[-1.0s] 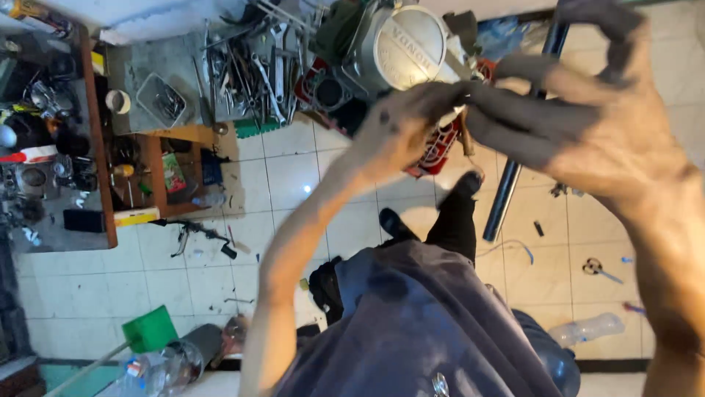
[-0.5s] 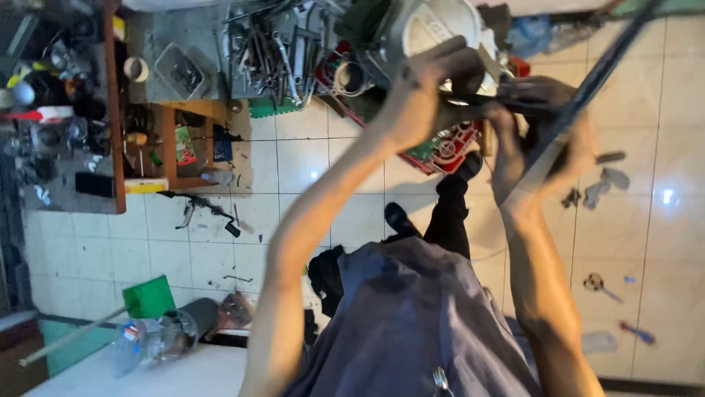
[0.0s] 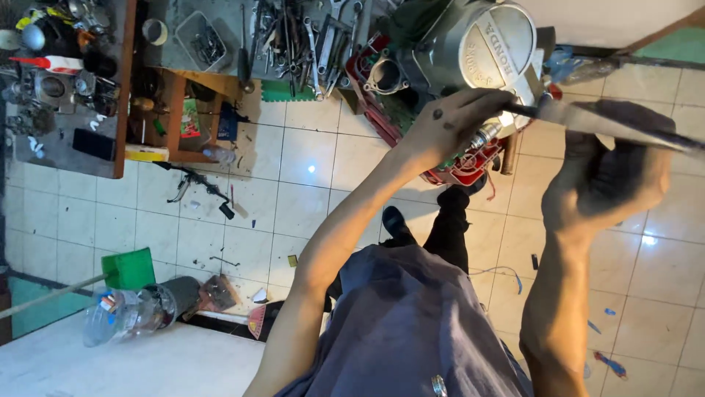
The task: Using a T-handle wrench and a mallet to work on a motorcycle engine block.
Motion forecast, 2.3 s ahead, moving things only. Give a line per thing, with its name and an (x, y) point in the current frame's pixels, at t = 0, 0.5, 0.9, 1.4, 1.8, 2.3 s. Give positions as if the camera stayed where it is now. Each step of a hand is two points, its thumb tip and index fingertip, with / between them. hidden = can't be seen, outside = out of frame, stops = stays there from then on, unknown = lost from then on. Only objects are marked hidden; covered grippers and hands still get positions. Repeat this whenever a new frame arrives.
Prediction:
black T-handle wrench: (578, 120) (580, 125) (567, 139) (595, 162) (593, 169) (551, 176)
left hand: (484, 124)/(511, 99) (483, 110)/(476, 92) (472, 112)/(468, 91) (442, 101)/(434, 89) (444, 112)/(440, 95) (436, 121)/(432, 107)
right hand: (582, 122)/(611, 108) (526, 116)/(567, 100) (548, 134)/(587, 137) (549, 125)/(609, 107) (550, 134)/(600, 126) (500, 149)/(551, 122)

